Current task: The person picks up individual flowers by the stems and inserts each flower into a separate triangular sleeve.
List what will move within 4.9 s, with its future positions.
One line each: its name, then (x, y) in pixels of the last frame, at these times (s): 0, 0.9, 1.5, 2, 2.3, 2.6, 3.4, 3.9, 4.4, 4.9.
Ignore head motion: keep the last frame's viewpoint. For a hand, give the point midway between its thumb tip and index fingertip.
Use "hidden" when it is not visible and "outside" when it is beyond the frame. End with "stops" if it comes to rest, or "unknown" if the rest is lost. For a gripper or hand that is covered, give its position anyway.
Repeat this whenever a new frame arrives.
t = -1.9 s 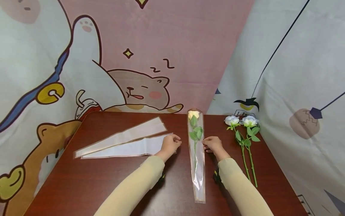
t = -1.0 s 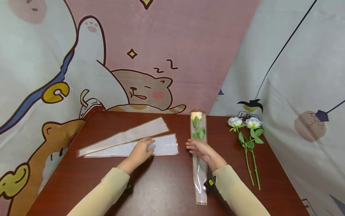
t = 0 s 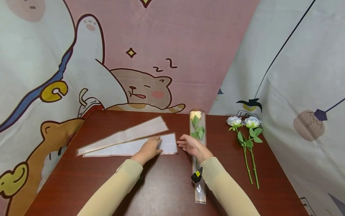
white triangular flower sleeve: (134, 148) (132, 151) (133, 152) (134, 152) (133, 153) (133, 154) (134, 153) (134, 155) stops
left hand: (164, 146) (172, 150) (173, 149) (173, 149) (172, 150) (173, 151) (173, 150) (170, 148) stops
right hand: (182, 140) (176, 146) (175, 147) (177, 148) (177, 151) (176, 150) (174, 150) (175, 151) stops

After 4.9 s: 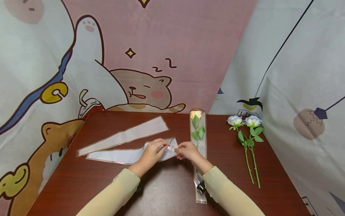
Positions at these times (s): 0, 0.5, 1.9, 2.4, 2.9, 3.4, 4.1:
white rose with green stem: (245, 145) (245, 145) (245, 146) (241, 146) (235, 142) (236, 132) (254, 130)
right hand: (177, 151) (177, 150) (251, 165) (252, 167) (243, 163) (239, 154) (238, 140)

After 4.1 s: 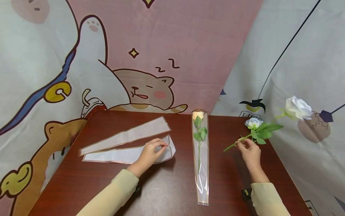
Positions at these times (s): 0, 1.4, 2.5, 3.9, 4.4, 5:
white triangular flower sleeve: (132, 155) (133, 155) (136, 155) (138, 151) (138, 152) (139, 154)
white rose with green stem: (258, 131) (243, 131) (217, 134) (210, 135) (206, 133) (205, 134)
right hand: (240, 142) (217, 138) (190, 142) (190, 141) (188, 141) (186, 143)

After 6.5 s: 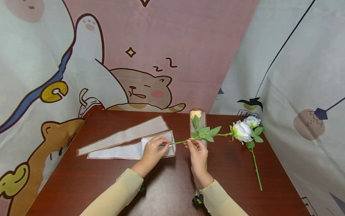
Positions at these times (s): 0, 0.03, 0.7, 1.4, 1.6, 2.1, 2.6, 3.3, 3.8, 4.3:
white rose with green stem: (205, 136) (205, 136) (204, 136) (198, 135) (197, 136) (198, 136) (196, 135) (193, 136) (190, 138) (190, 138)

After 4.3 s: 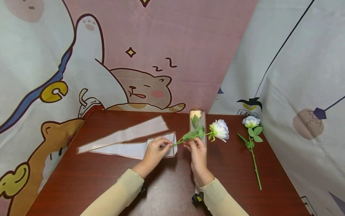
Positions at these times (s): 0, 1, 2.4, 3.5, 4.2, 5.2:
white rose with green stem: (190, 138) (187, 139) (183, 139) (180, 140) (178, 140) (176, 140)

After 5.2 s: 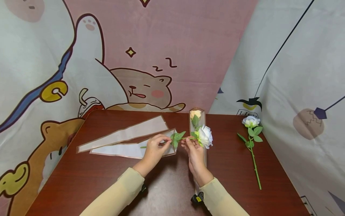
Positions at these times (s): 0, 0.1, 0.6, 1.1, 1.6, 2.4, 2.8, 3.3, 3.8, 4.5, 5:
white rose with green stem: (176, 140) (176, 140) (174, 139) (172, 140) (173, 139) (170, 141) (170, 141) (166, 142) (166, 141) (163, 142) (163, 143)
right hand: (189, 138) (189, 138) (187, 139) (184, 139) (189, 138) (184, 140) (185, 140) (181, 141) (185, 140) (183, 140) (187, 141)

